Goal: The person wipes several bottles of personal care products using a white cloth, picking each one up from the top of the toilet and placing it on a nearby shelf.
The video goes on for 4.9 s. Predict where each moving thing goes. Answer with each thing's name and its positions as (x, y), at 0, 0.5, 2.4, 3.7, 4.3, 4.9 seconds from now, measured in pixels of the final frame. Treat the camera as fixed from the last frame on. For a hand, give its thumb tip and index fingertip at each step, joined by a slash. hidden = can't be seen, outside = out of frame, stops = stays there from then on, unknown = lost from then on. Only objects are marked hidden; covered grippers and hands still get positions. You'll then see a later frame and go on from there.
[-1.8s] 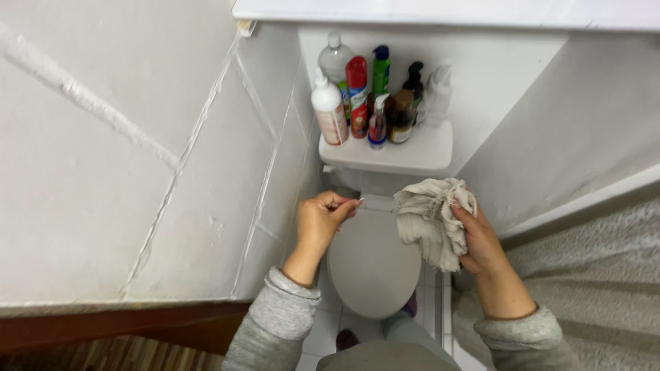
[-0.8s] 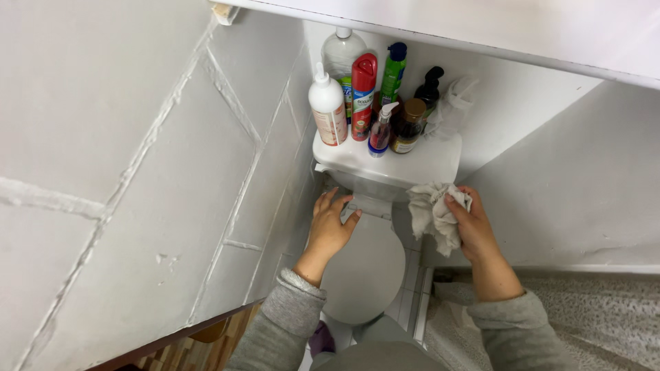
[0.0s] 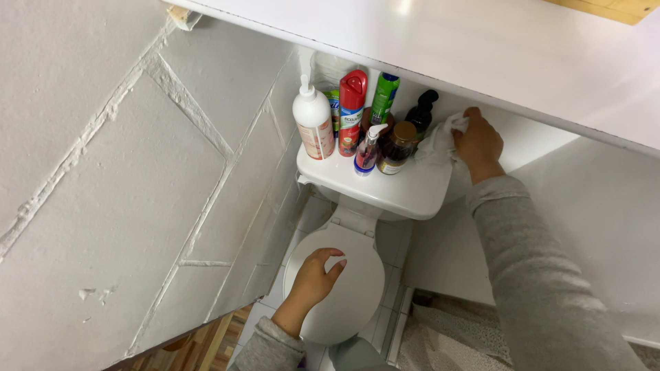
white cloth: (457, 132) (451, 230) outside (611, 305) (422, 179) (445, 145)
translucent white bottle: (435, 146) (397, 221) hidden outside hidden hidden
left hand: (344, 262)/(341, 253) (377, 262)/(357, 218) unknown
right hand: (455, 134)/(467, 117) (444, 215)/(453, 191) outside (611, 275)/(635, 244) (414, 190)/(424, 155) (431, 140)/(438, 94)

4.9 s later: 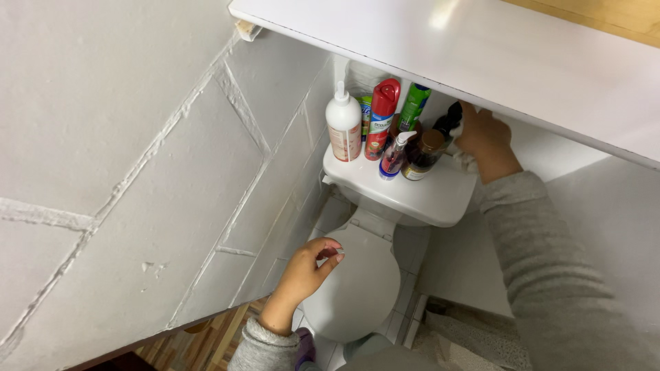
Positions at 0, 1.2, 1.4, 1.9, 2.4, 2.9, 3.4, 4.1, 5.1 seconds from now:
white cloth: (461, 153) (429, 337) outside outside outside outside outside outside outside
dark brown pump bottle with green label: (444, 128) (365, 318) outside outside outside outside outside outside outside
left hand: (341, 256)/(339, 247) (358, 327)/(348, 260) outside/(350, 315) outside/(353, 350) outside/(393, 366) (340, 366)/(384, 352) outside/(368, 342) outside/(373, 350) outside
right hand: (447, 147)/(457, 103) (412, 305)/(416, 275) outside/(396, 335) outside outside outside outside outside outside

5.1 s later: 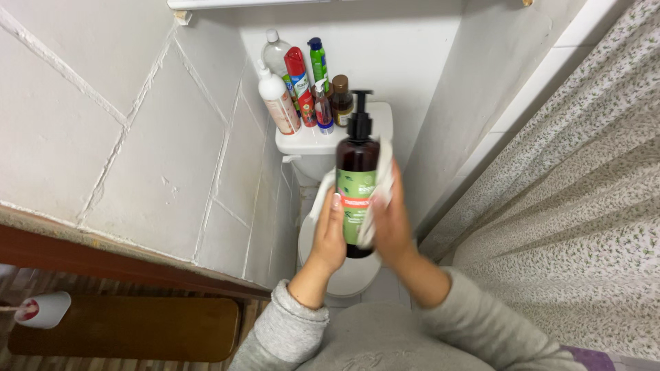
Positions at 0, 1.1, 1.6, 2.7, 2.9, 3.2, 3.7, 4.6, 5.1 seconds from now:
white cloth: (379, 191) (374, 198) (374, 200) (366, 200) (374, 199) (398, 190) (425, 161) (420, 170) (404, 165)
dark brown pump bottle with green label: (357, 185) (360, 172) (362, 170) (344, 214) (350, 214) (376, 202) (398, 179) (404, 153) (389, 143)
left hand: (339, 200)/(353, 181) (339, 198)/(342, 175) (348, 201)/(346, 178) (321, 227)/(333, 205) (328, 223)/(342, 204) (356, 214)/(356, 195) (382, 199)/(376, 177) (391, 180)/(387, 157) (380, 169)/(372, 145)
right hand: (375, 194)/(389, 156) (362, 222)/(386, 185) (365, 222)/(387, 187) (353, 215)/(377, 179) (365, 212)/(386, 178) (379, 211)/(404, 177) (406, 184)/(433, 149) (402, 193)/(425, 159) (387, 189)/(410, 157)

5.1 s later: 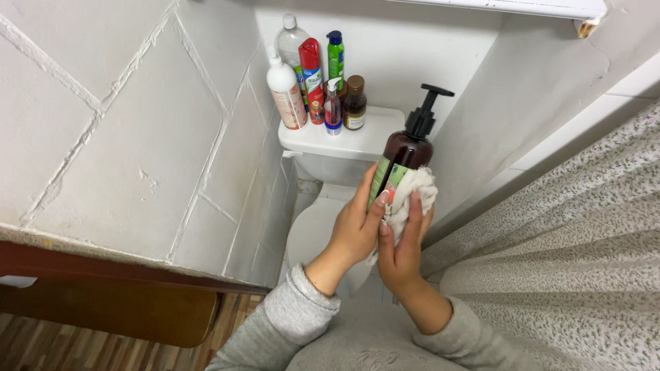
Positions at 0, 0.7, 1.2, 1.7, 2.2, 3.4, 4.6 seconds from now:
white cloth: (412, 196) (428, 163) (419, 157) (425, 164) (429, 170) (427, 164) (405, 195)
dark brown pump bottle with green label: (399, 168) (394, 189) (386, 185) (393, 190) (399, 189) (396, 182) (387, 164)
left hand: (385, 197)/(380, 166) (374, 200)/(372, 171) (371, 198)/(365, 167) (375, 200)/(375, 175) (383, 200)/(379, 174) (378, 194)/(376, 167) (375, 181)/(374, 154)
right hand: (390, 218)/(420, 188) (419, 179)/(440, 147) (408, 177)/(434, 145) (410, 181)/(439, 149) (413, 186)/(438, 155) (414, 175)/(439, 144) (399, 205)/(419, 172)

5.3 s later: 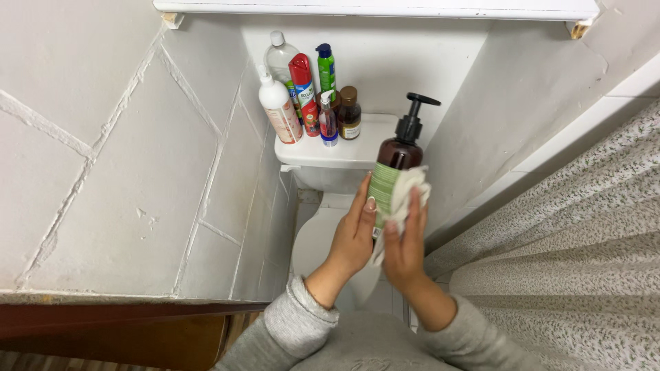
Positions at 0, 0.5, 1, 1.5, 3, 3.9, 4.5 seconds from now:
white cloth: (406, 199) (428, 186) (446, 173) (450, 167) (424, 197) (414, 197) (411, 205)
dark brown pump bottle with green label: (392, 178) (402, 188) (408, 202) (411, 200) (412, 171) (400, 178) (398, 183)
left hand: (370, 203)/(370, 175) (379, 209)/(380, 180) (384, 216)/(382, 182) (388, 210)/(389, 181) (389, 199)/(389, 168) (378, 204)/(380, 176) (381, 216)/(375, 179)
right hand: (391, 218)/(419, 184) (411, 206)/(436, 169) (427, 194)/(448, 159) (436, 190)/(463, 157) (410, 214)/(448, 181) (400, 215)/(439, 180) (394, 231)/(433, 192)

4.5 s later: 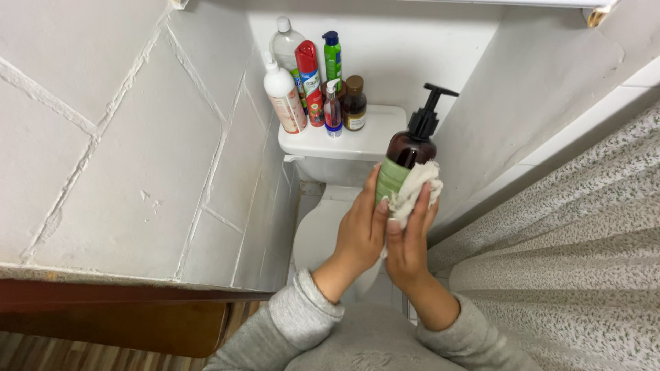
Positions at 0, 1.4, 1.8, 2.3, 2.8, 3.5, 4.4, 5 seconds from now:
white cloth: (415, 192) (435, 161) (445, 157) (430, 175) (424, 160) (403, 202) (397, 203) (374, 194)
dark brown pump bottle with green label: (401, 170) (400, 189) (409, 198) (401, 203) (395, 200) (382, 181) (376, 183) (363, 169)
left hand: (384, 202)/(378, 166) (381, 202)/(376, 166) (390, 213)/(380, 175) (385, 214)/(374, 174) (377, 209)/(369, 168) (360, 194)/(363, 159) (353, 193)/(360, 163) (340, 193)/(345, 160)
right hand: (396, 217)/(437, 178) (427, 183)/(451, 149) (436, 175)/(459, 136) (417, 196)/(445, 155) (413, 192)/(428, 151) (393, 222)/(423, 183) (386, 224)/(414, 184) (366, 220)/(389, 180)

